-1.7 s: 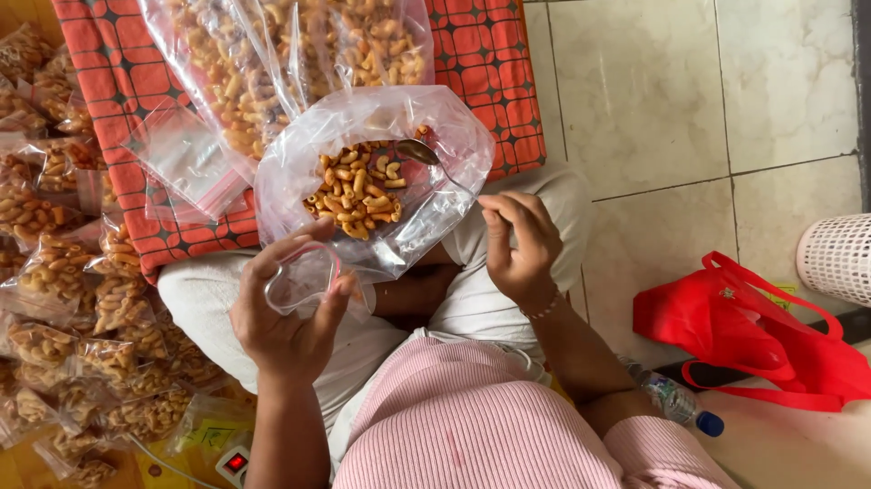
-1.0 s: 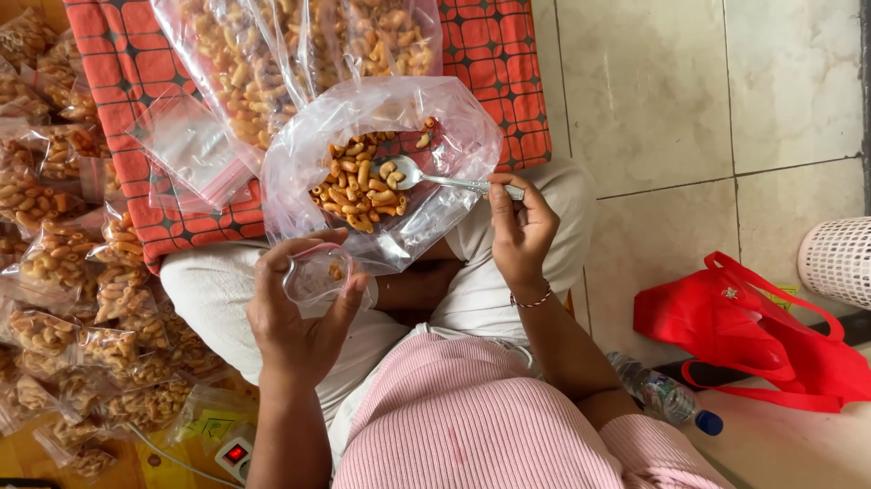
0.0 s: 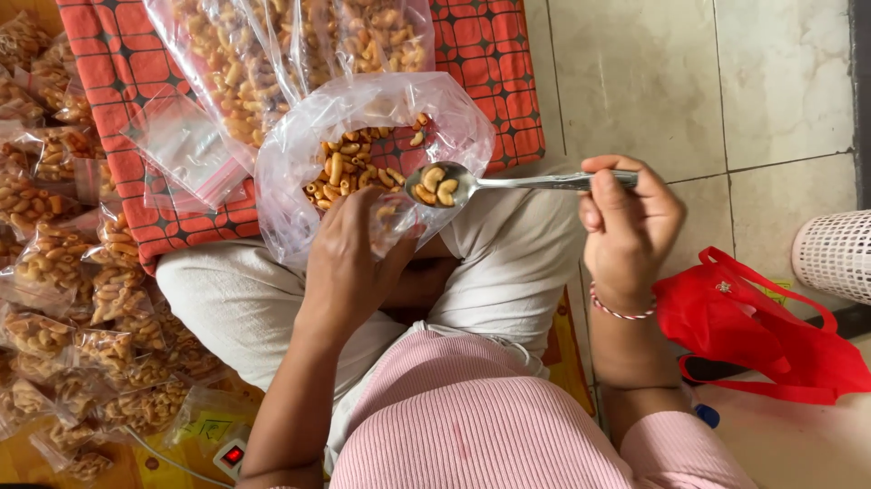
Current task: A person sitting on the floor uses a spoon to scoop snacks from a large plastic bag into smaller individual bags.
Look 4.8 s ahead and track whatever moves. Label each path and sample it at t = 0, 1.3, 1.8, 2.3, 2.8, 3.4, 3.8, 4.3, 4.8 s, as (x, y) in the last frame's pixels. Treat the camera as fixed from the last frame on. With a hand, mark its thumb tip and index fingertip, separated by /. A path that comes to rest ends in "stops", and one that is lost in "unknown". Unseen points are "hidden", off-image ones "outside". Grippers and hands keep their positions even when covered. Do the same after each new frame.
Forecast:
metal spoon: (506, 183) (441, 178) (482, 175) (457, 235) (445, 174) (428, 187) (438, 182) (506, 179) (507, 197)
small zip bag of snacks: (389, 224) (315, 248) (366, 234) (402, 223) (299, 254) (289, 262) (304, 259) (401, 206) (360, 203)
left hand: (414, 230)/(382, 193) (353, 236)/(318, 218) (389, 238)/(357, 207) (426, 232)/(397, 192) (335, 236)/(316, 218) (319, 244)/(308, 233) (344, 243)/(316, 223) (434, 219)/(396, 174) (379, 197)/(364, 174)
right hand: (604, 173)/(589, 165) (490, 177)/(482, 175) (559, 169)/(547, 164) (506, 251)/(502, 250) (491, 178)/(481, 178) (486, 182)/(475, 179) (503, 169)/(492, 166) (589, 162)/(576, 161) (594, 232)/(594, 227)

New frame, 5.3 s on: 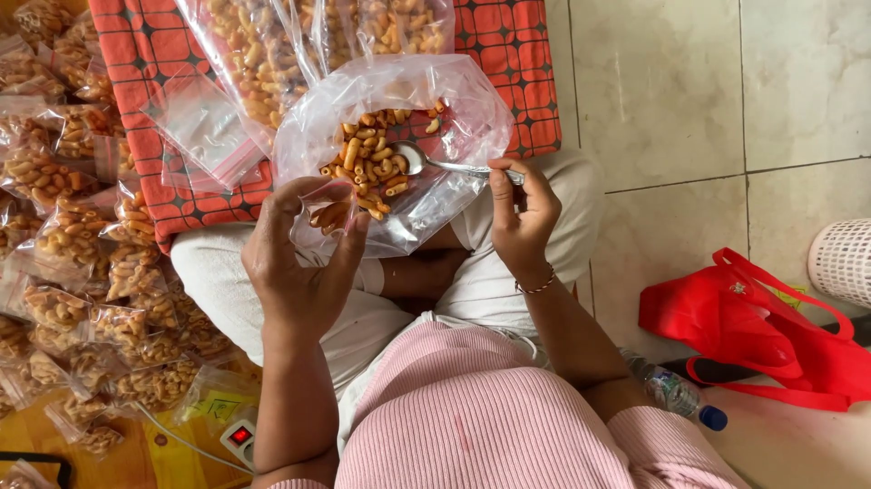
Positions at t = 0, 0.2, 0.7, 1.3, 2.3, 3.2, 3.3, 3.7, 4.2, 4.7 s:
metal spoon: (452, 167) (455, 166) (446, 173) (496, 203) (445, 168) (477, 233) (458, 251) (477, 167) (450, 177) (485, 170)
small zip bag of snacks: (325, 219) (331, 217) (334, 219) (397, 211) (330, 222) (405, 209) (400, 203) (329, 224) (326, 229) (359, 224)
left hand: (369, 209)/(330, 179) (370, 208)/(337, 184) (372, 211)/(337, 182) (429, 214)/(393, 177) (366, 208)/(337, 187) (439, 211)/(408, 172) (426, 204)/(399, 173) (368, 204)/(338, 184) (370, 210)/(337, 192) (394, 214)/(364, 186)
right hand: (499, 171)/(491, 166) (511, 169)/(502, 164) (499, 172)/(493, 167) (579, 207)/(569, 202) (489, 173)/(487, 166) (523, 252)/(508, 233) (504, 289)/(484, 281) (528, 187)/(516, 183) (494, 183)/(483, 178) (557, 168)/(545, 161)

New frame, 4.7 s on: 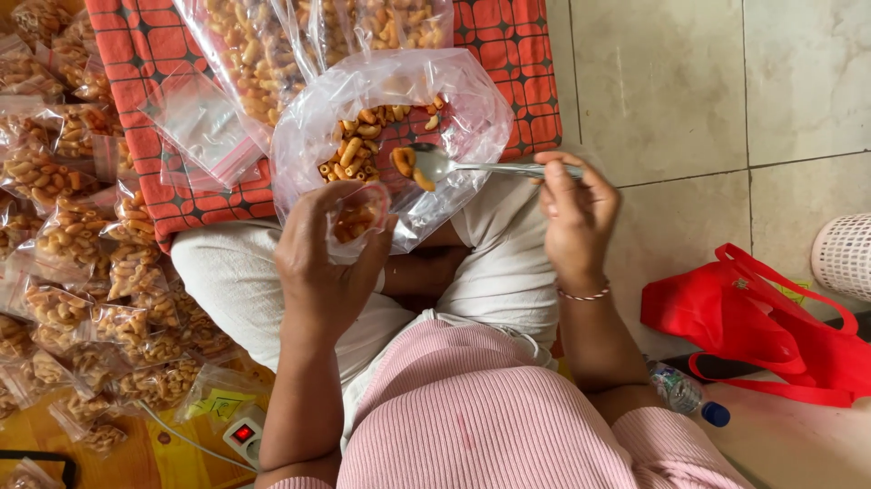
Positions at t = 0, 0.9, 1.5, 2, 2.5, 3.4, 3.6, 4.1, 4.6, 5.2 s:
metal spoon: (483, 167) (473, 230) (442, 169) (438, 178) (496, 173) (459, 161) (439, 182) (439, 184) (454, 174) (520, 193)
small zip bag of snacks: (355, 221) (403, 209) (305, 236) (311, 229) (364, 220) (302, 243) (296, 249) (304, 244) (314, 237) (416, 197)
left hand: (391, 211)/(360, 183) (441, 215)/(420, 167) (342, 220)/(310, 191) (350, 216)/(314, 188) (409, 215)/(370, 182) (338, 221)/(317, 203) (328, 225)/(307, 208) (336, 224)/(317, 207) (346, 220)/(323, 200) (441, 211)/(409, 158)
right hand: (556, 165)/(543, 157) (536, 259)/(510, 249) (484, 178)/(476, 174) (487, 181)/(478, 174) (575, 168)/(561, 160) (499, 179)/(488, 175) (484, 185)/(472, 184) (491, 179)/(480, 176) (511, 171)/(499, 166) (603, 190)/(587, 188)

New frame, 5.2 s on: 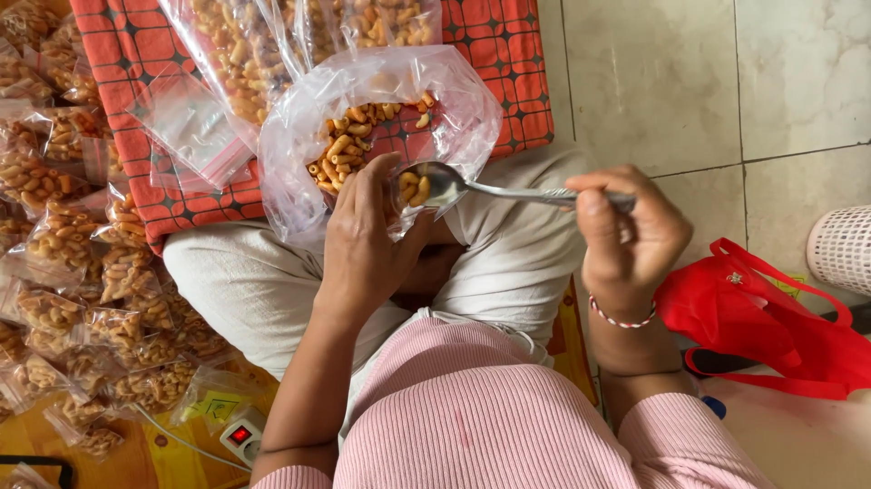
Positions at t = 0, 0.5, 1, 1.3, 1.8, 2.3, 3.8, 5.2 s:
metal spoon: (506, 193) (503, 182) (426, 183) (421, 186) (448, 168) (457, 169) (432, 171) (434, 184)
small zip bag of snacks: (403, 198) (343, 212) (285, 232) (286, 230) (304, 231) (320, 228) (309, 231) (302, 232)
left hand: (429, 212)/(395, 159) (383, 201)/(344, 163) (328, 215)/(272, 182) (326, 215)/(273, 181) (342, 216)/(293, 181) (360, 219)/(310, 176) (378, 233)/(281, 181) (339, 226)/(283, 192)
right hand: (589, 189)/(573, 187) (593, 218)/(586, 208) (470, 182)/(459, 181) (467, 183)/(457, 182) (494, 169)/(482, 166) (517, 160)/(506, 156) (474, 177)/(464, 174) (491, 170)/(480, 169)

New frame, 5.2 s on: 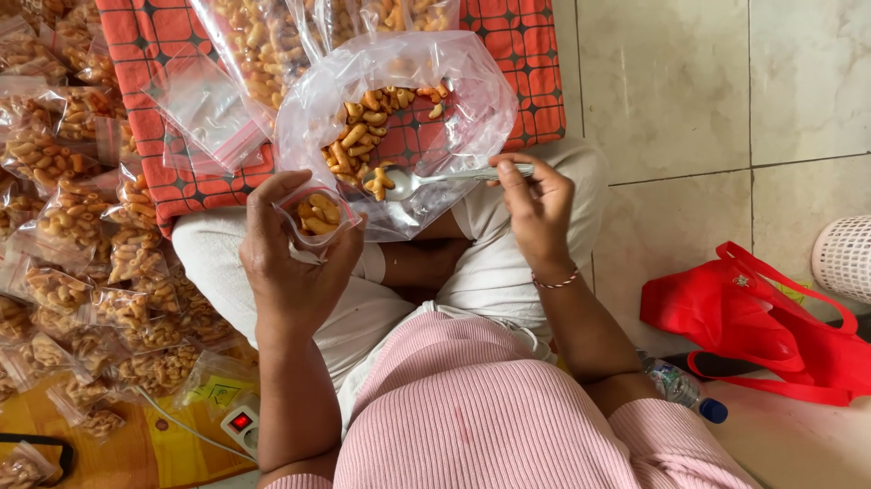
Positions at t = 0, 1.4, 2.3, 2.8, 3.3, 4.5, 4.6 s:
metal spoon: (446, 177) (410, 181) stops
small zip bag of snacks: (317, 219) (432, 233) (434, 278) (424, 263) (428, 238) stops
left hand: (354, 214)/(300, 177) (463, 253)/(437, 208) (420, 257)/(430, 247) (414, 232)/(412, 198) (430, 225)/(429, 207) (412, 220)/(409, 209) (418, 224)/(415, 210)
right hand: (505, 163)/(494, 163) (452, 225)/(449, 203) (437, 263)/(438, 241) (459, 222)/(445, 214) (441, 209)/(432, 198) (433, 215)/(431, 206) (435, 214)/(435, 210)

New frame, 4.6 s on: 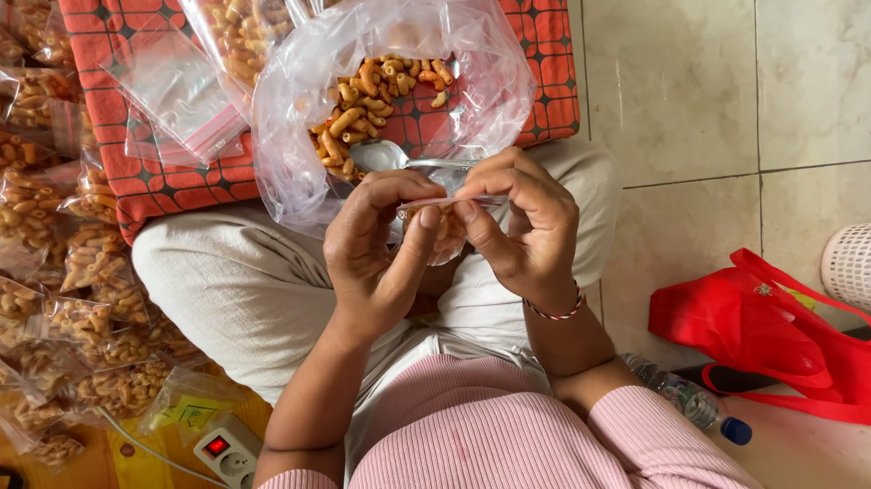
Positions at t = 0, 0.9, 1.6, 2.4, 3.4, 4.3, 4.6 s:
small zip bag of snacks: (442, 230) (442, 238) (445, 252) (438, 270) (440, 266) (404, 260) (18, 217)
left hand: (436, 212)/(431, 195) (448, 209)/(453, 210) (431, 218)/(430, 225) (443, 231)/(438, 240) (457, 244)/(455, 244) (367, 241)/(362, 233) (38, 195)/(66, 199)
right hand: (456, 200)/(454, 196) (459, 209)/(462, 207) (471, 229)/(477, 218) (467, 241)/(470, 237) (460, 235)/(465, 235) (436, 269)/(441, 195) (464, 201)/(472, 159)

